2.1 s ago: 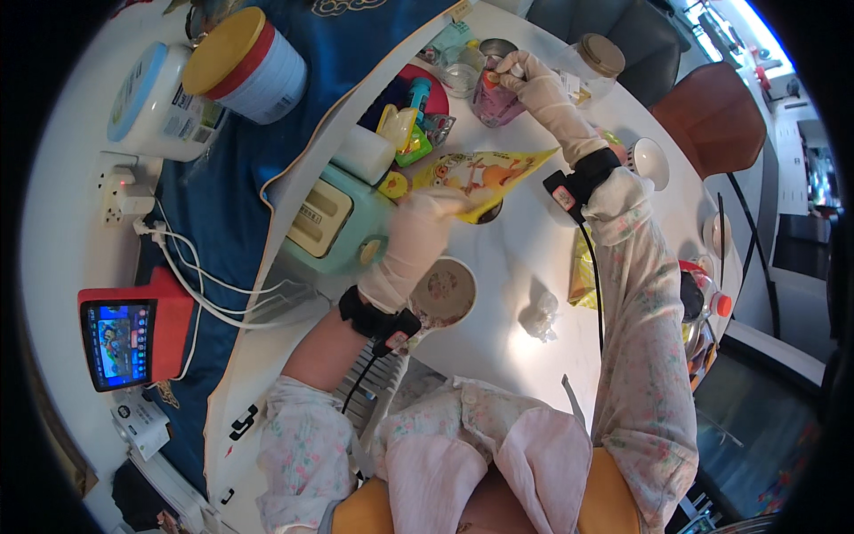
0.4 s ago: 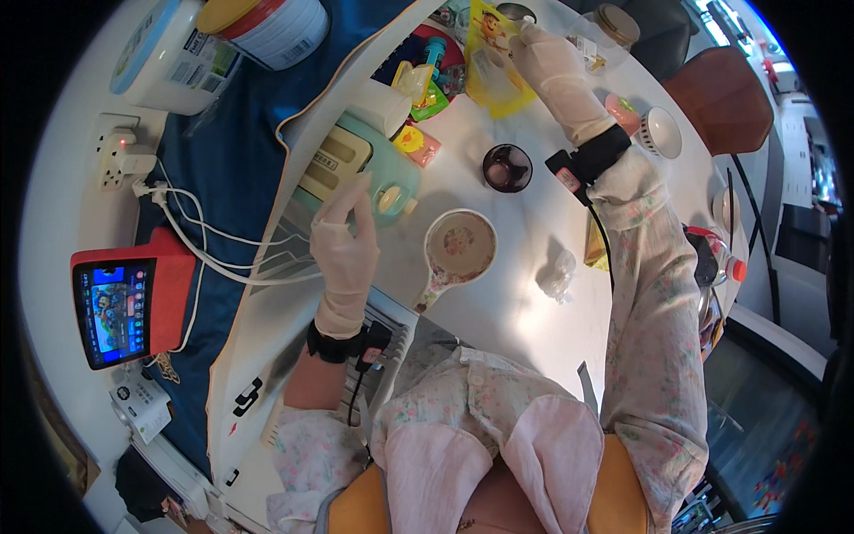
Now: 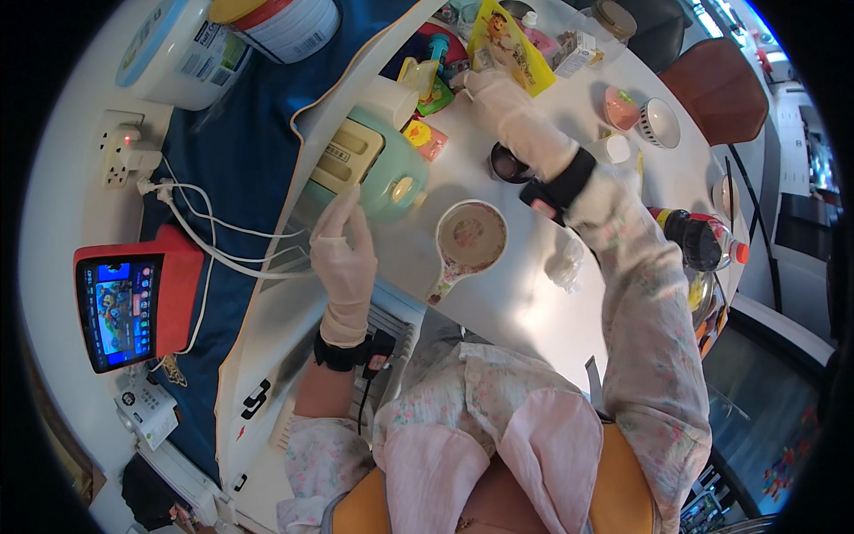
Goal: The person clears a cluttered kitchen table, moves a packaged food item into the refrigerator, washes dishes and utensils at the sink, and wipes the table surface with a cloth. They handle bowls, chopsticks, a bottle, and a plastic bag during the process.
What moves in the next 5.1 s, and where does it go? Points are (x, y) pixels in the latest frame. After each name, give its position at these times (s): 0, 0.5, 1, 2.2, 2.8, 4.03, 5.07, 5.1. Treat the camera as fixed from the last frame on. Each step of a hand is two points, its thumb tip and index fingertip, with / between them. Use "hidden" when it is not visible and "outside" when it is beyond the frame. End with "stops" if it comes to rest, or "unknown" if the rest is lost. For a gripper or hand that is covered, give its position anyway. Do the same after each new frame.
mint green toaster: (367, 167) (368, 167) (358, 186) (360, 177) stops
dark tinted glass: (507, 163) (507, 163) (507, 163) (507, 163) (507, 163) (458, 118) (523, 176) (525, 178)
floral mug: (471, 238) (471, 238) (471, 238) (471, 238) (471, 238) (465, 237) (443, 208) (443, 207)
left hand: (356, 207)/(354, 190) (402, 211)/(375, 174) (386, 216)/(358, 195) (387, 211)/(347, 189) (404, 275)/(377, 245) (438, 288)/(438, 263) (409, 258)/(413, 254) (410, 261)/(410, 253)
right hand: (460, 91)/(460, 82) (423, 151)/(426, 131) (397, 144)/(401, 137) (411, 74)/(418, 65) (530, 142)/(537, 126) (449, 139)/(463, 99) (499, 208)/(539, 133) (503, 210)/(544, 137)

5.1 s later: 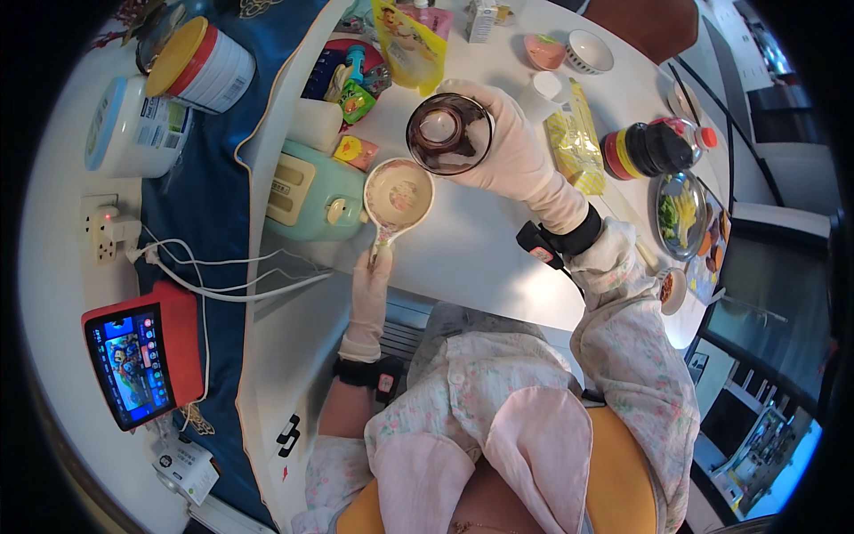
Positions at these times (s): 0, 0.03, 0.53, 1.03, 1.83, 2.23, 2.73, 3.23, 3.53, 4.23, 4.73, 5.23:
dark tinted glass: (448, 133) (451, 135) (551, 256) (620, 306) (618, 286) (575, 261) (581, 250) (580, 247) (584, 252) (582, 256) (580, 259) (559, 258)
pair of black chopsticks: (684, 100) (684, 100) (684, 100) (684, 100) (684, 100) (676, 90) (701, 112) (694, 107) (669, 92) (635, 104) (569, 23) (513, 43)
white bowl with food scraps: (683, 101) (683, 101) (683, 101) (683, 101) (683, 101) (683, 101) (683, 101) (685, 93) (661, 83) (626, 106) (636, 95) (636, 95)
left hand: (384, 252)/(389, 249) (385, 255)/(386, 249) (390, 294)/(374, 274) (564, 333)/(585, 271) (634, 312)/(641, 263) (592, 275)/(593, 227) (601, 259)/(597, 209) (603, 258)/(594, 208) (605, 264)/(599, 212) (600, 269)/(592, 216) (597, 269)/(587, 215) (575, 246)/(555, 213)
right hand: (435, 169)/(444, 88) (439, 170)/(450, 90) (537, 284)/(569, 235) (614, 331)/(645, 295) (677, 291)/(680, 254) (683, 103)/(686, 101) (692, 114)/(697, 121) (686, 116)/(679, 119) (667, 104)/(661, 108) (639, 124)/(642, 124) (594, 38)/(590, 33) (539, 49)/(535, 44)

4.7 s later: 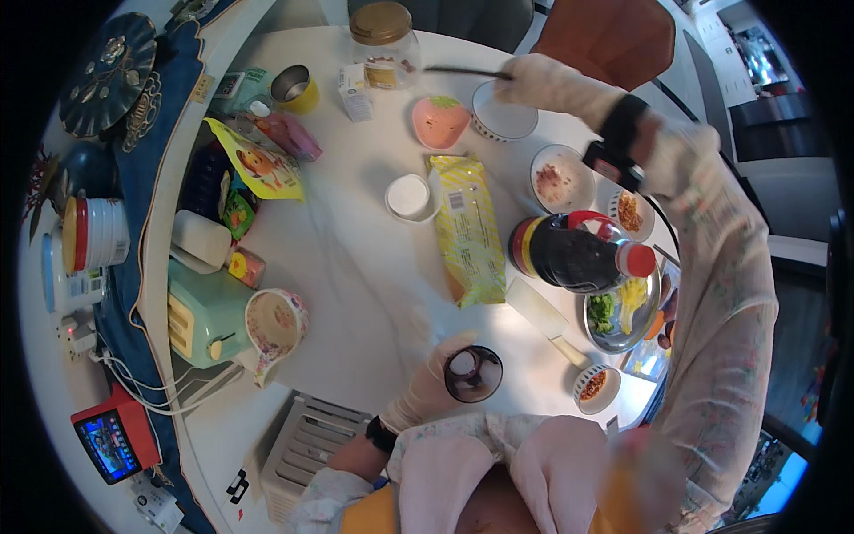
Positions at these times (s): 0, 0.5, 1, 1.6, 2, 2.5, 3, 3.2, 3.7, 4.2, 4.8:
dark tinted glass: (472, 374) (441, 373) (444, 376) (464, 372) (463, 370) (457, 373) (450, 376) (450, 377) (536, 414) (658, 488) (709, 451)
pair of black chopsticks: (480, 73) (417, 105) (515, 74) (563, 150) (547, 146) (555, 142) (566, 148) (601, 139) (726, 305) (664, 479) (678, 500)
white bowl with food scraps: (562, 179) (562, 179) (562, 179) (562, 179) (562, 179) (562, 179) (548, 173) (584, 161) (720, 372) (657, 495) (688, 492)
pink peach-shaped bowl: (439, 121) (443, 127) (533, 118) (552, 180) (548, 179) (544, 173) (540, 171) (568, 154) (695, 317) (647, 477) (680, 488)
left hand: (484, 391)/(471, 338) (453, 374)/(438, 332) (460, 395)/(437, 340) (476, 390)/(464, 336) (475, 385)/(461, 335) (471, 389)/(459, 335) (462, 394)/(453, 338) (462, 396)/(454, 343) (537, 433)/(560, 388) (642, 497)/(676, 478) (699, 460)/(711, 450)
right hand: (507, 93)/(507, 84) (447, 111)/(444, 104) (543, 101)/(549, 91) (567, 178)/(576, 170) (557, 169)/(565, 154) (553, 168)/(569, 152) (545, 169)/(547, 163) (573, 154)/(574, 155) (690, 323)/(688, 314) (648, 482)/(647, 476) (679, 493)/(675, 491)

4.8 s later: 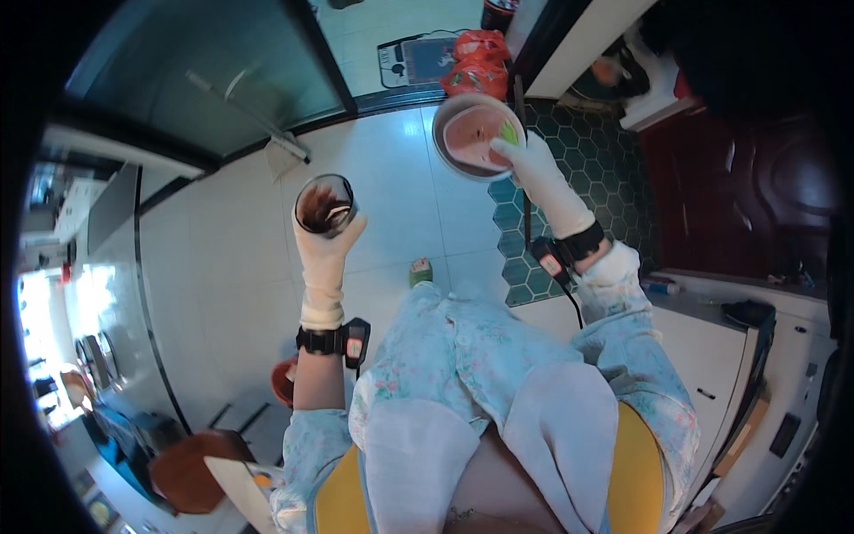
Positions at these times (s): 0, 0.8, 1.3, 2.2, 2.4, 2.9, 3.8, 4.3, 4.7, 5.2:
dark tinted glass: (324, 206) outside outside outside outside outside outside outside hidden hidden
pair of black chopsticks: (520, 120) outside outside outside outside outside outside outside hidden hidden
white bowl with food scraps: (478, 136) outside outside outside outside outside outside outside outside hidden
pink peach-shaped bowl: (480, 138) outside outside outside outside outside outside outside outside hidden
left hand: (361, 220)/(325, 186) outside outside outside outside outside outside outside outside outside
right hand: (495, 145)/(496, 144) outside outside outside outside outside outside outside outside outside

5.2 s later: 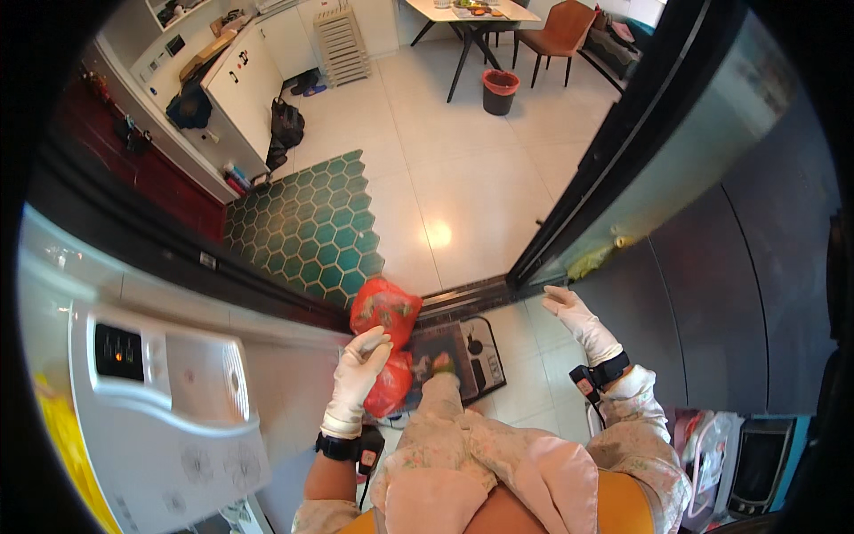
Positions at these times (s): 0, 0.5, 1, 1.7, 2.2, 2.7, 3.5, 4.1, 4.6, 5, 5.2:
left hand: (382, 348)/(378, 328) (375, 146)/(375, 142) (346, 61)/(343, 64) (355, 10)/(354, 13) outside/(353, 1) outside outside outside outside outside outside
right hand: (540, 301)/(544, 288) (503, 152)/(507, 157) (480, 61)/(484, 68) (448, 5)/(453, 9) outside outside outside/(490, 3) outside outside outside outside

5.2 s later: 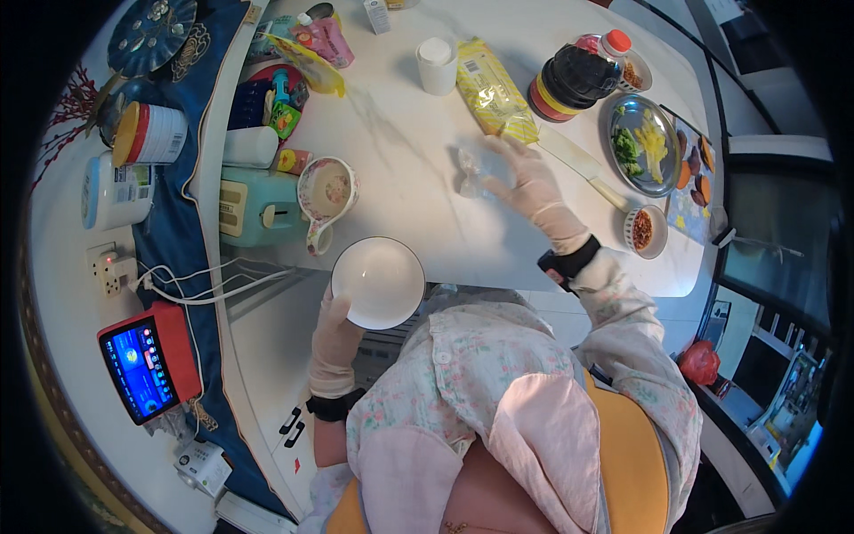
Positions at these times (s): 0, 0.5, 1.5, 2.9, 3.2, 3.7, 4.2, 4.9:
empty white bowl with dark rim: (378, 283) (390, 269) (408, 230) (654, 322) (732, 360) (765, 360) (783, 351) (776, 317)
small white milk carton: (376, 15) (376, 15) outside (704, 412) (710, 430) (744, 404) (773, 334) (772, 268)
left hand: (341, 294)/(357, 268) (358, 286)/(372, 260) (388, 248)/(409, 242) (627, 294)/(626, 271) (730, 339)/(724, 324) (760, 338)/(755, 333) (772, 340)/(767, 324) (757, 315)/(752, 297)
right hand: (492, 179)/(494, 140) (456, 191)/(451, 164) (357, 12)/outside (688, 398)/(704, 401) (699, 421)/(701, 425) (735, 405)/(735, 409) (756, 323)/(757, 317) (750, 273)/(743, 257)

